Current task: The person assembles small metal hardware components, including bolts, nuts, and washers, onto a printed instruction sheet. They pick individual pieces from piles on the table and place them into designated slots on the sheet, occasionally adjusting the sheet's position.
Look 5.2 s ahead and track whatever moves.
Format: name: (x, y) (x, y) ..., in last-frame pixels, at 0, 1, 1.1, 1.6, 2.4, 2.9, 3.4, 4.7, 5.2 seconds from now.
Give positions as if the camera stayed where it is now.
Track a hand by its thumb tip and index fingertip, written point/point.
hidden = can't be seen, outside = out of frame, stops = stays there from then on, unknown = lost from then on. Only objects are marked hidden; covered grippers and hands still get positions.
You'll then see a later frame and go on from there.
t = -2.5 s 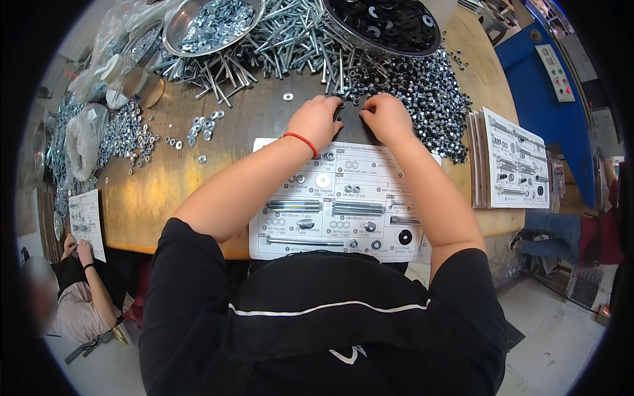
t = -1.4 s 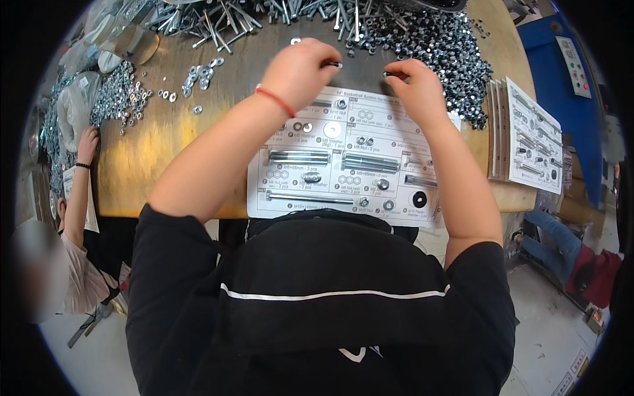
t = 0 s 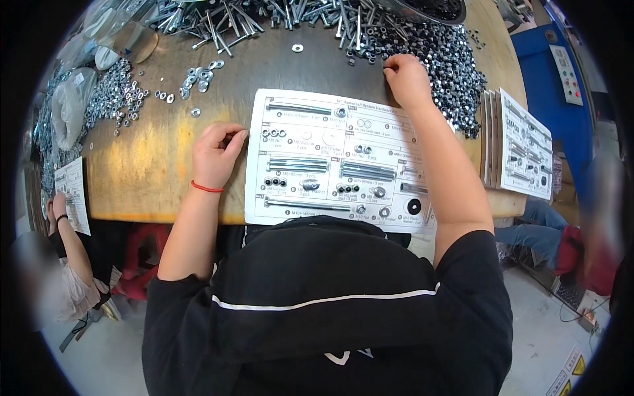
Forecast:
pair of black lock nuts: (386, 65) (366, 120) stops
pair of long steel bolts: hidden hidden hidden (347, 11) (396, 119) (393, 117) (399, 120) stops
pair of long steel bolts: hidden hidden hidden hidden hidden hidden (336, 34) (394, 145) (399, 142)
left hand: (244, 134)/(240, 130) (253, 58)/(247, 52) (259, 49)/(253, 45) (272, 25)/(262, 31) (349, 108)/(348, 107) (350, 110)/(348, 111) (332, 38)/(320, 36) (349, 136)/(345, 137) (337, 191)/(336, 182)
right hand: (384, 69)/(387, 63) (354, 47)/(361, 39) (350, 39)/(359, 33) (346, 19)/(354, 17) (431, 131)/(431, 126) (428, 129)/(429, 127) (363, 55)/(372, 50) (435, 156)/(436, 150) (383, 189)/(387, 181)

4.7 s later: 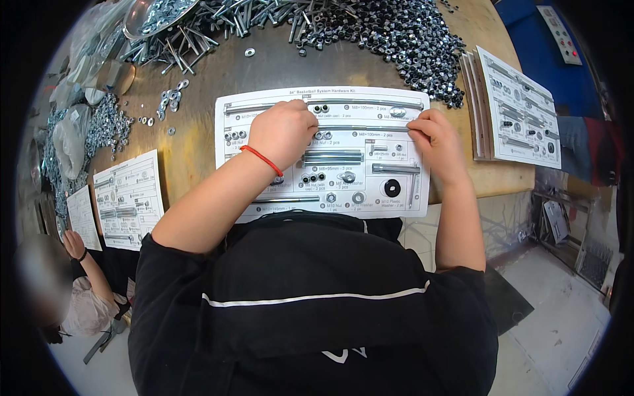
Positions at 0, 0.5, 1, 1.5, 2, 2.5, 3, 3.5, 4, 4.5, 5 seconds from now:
printed hardware kit sheet: (325, 152) (325, 152) (325, 152) (325, 152) (325, 152) (322, 147) (324, 143) (480, 113) (522, 113) (523, 99) (524, 113)
left hand: (311, 127)/(310, 129) (305, 184)/(302, 175) (296, 179)/(291, 167) (269, 169)/(262, 159) (222, 177)/(207, 158) (214, 151)/(222, 141) (201, 144)/(213, 132) (383, 83)/(391, 75) (487, 95)/(486, 90) (498, 91)/(489, 88) (208, 128)/(182, 128)
right hand: (413, 133)/(413, 127) (354, 176)/(355, 166) (356, 182)/(359, 170) (356, 180)/(358, 170) (381, 174)/(386, 159) (415, 176)/(430, 157) (434, 174)/(451, 155) (546, 151)/(551, 148) (563, 134)/(565, 133) (561, 114)/(562, 113) (399, 75)/(388, 49)

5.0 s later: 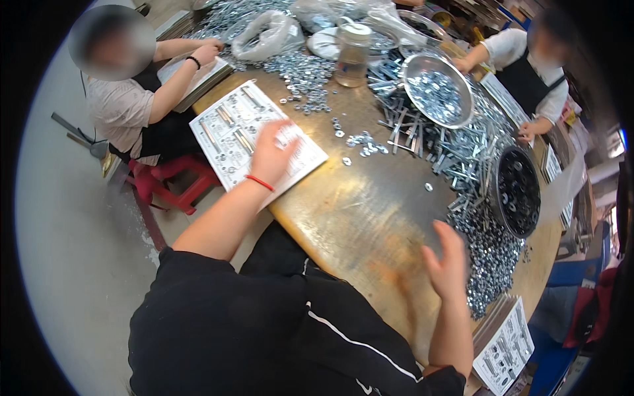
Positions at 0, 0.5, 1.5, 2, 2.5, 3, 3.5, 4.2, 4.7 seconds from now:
printed hardware kit sheet: (254, 144) (257, 149) (296, 191) (307, 198) stops
small stack of silver washers: hidden hidden hidden hidden (281, 101) (282, 109) (280, 106) (272, 186) (268, 182)
left hand: (296, 141)/(288, 122) (193, 123)/(195, 121) (222, 172)/(217, 169) (282, 100)/(282, 99) (279, 108)/(281, 104) (281, 106)/(284, 106) (284, 96)/(288, 95) (261, 190)/(267, 184) (274, 121)/(277, 118)
right hand: (426, 250)/(437, 226) (326, 186)/(338, 161) (405, 241)/(427, 235) (354, 153)/(363, 143) (281, 110)/(289, 105) (285, 116)/(291, 113) (283, 110)/(290, 109) (274, 200)/(279, 189) (295, 168)/(301, 161)

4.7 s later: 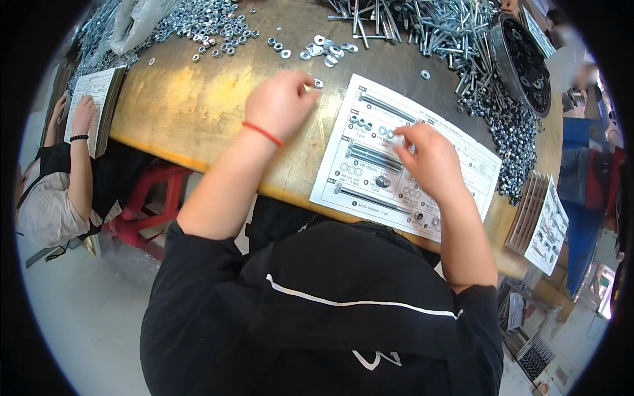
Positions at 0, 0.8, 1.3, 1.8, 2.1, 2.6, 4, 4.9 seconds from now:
small stack of silver washers: hidden (338, 59) (309, 76) (316, 63) (306, 76) (322, 79) (431, 202) (438, 204)
left hand: (315, 95)/(309, 87) (314, 76)/(307, 78) (293, 54)/(288, 54) (294, 54)/(289, 54) (294, 53)/(290, 53) (317, 70)/(315, 76) (422, 201)/(420, 194) (322, 69)/(321, 64)
right hand: (399, 150)/(398, 138) (347, 65)/(348, 62) (317, 73)/(319, 70) (322, 62)/(328, 64) (311, 83)/(315, 77) (328, 86)/(333, 83) (432, 207)/(434, 202) (378, 89)/(376, 84)

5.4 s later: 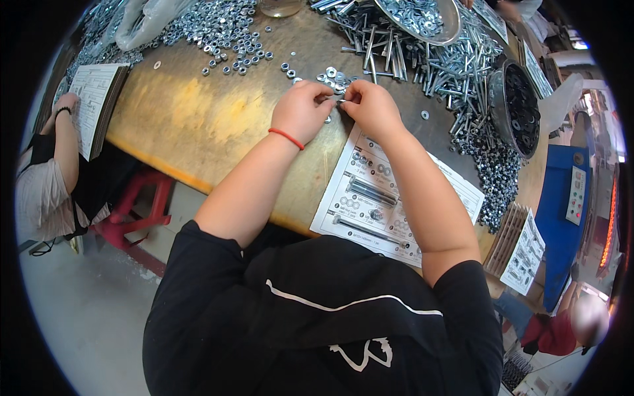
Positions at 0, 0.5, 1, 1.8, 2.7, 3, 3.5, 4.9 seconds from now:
printed hardware kit sheet: (398, 198) (398, 198) (398, 198) (386, 194) (389, 197) (397, 197) (404, 202) (404, 202)
small stack of silver washers: (336, 97) (381, 150) (424, 200) (463, 203) stops
steel socket wrench: hidden hidden hidden hidden outside (422, 52) (478, 237) (463, 256)
left hand: (332, 102)/(330, 98) (390, 150)/(380, 164) (434, 209)/(427, 203) (369, 107)/(362, 96) outside (418, 54)/(414, 53) (456, 197)/(454, 180) (319, 127)/(314, 122)
right hand: (343, 106)/(349, 102) (396, 162)/(398, 162) (432, 212)/(440, 203) (473, 207)/(473, 206) (474, 215)/(470, 216) (484, 215)/(485, 213) (470, 240)/(473, 233) (505, 112)/(506, 103)

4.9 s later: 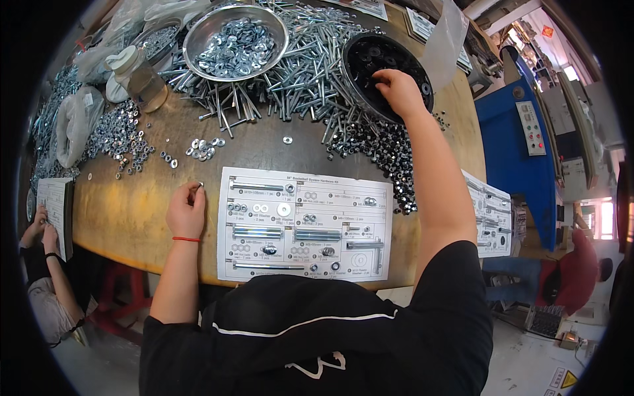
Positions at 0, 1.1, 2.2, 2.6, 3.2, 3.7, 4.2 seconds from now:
printed hardware kit sheet: (305, 225) (305, 225) (305, 227) (310, 231) (313, 239) stops
black plastic washer: (373, 79) (370, 81) (363, 279) stops
bunch of black lock nuts: hidden hidden hidden hidden (319, 147) (328, 159) (334, 160)
bunch of black lock nuts: hidden hidden hidden hidden (386, 169) (352, 168) (356, 170)
left hand: (200, 190)/(196, 186) (201, 188)/(197, 184) (218, 208)/(208, 190) (236, 212)/(230, 190) (316, 156)/(309, 140) (327, 168)/(328, 156) (328, 161)/(326, 156)
right hand: (377, 86)/(376, 76) (371, 83)/(372, 77) (389, 250)/(393, 244) (388, 265)/(391, 258) (379, 179)/(387, 172) (350, 176)/(351, 166) (353, 175)/(354, 169)

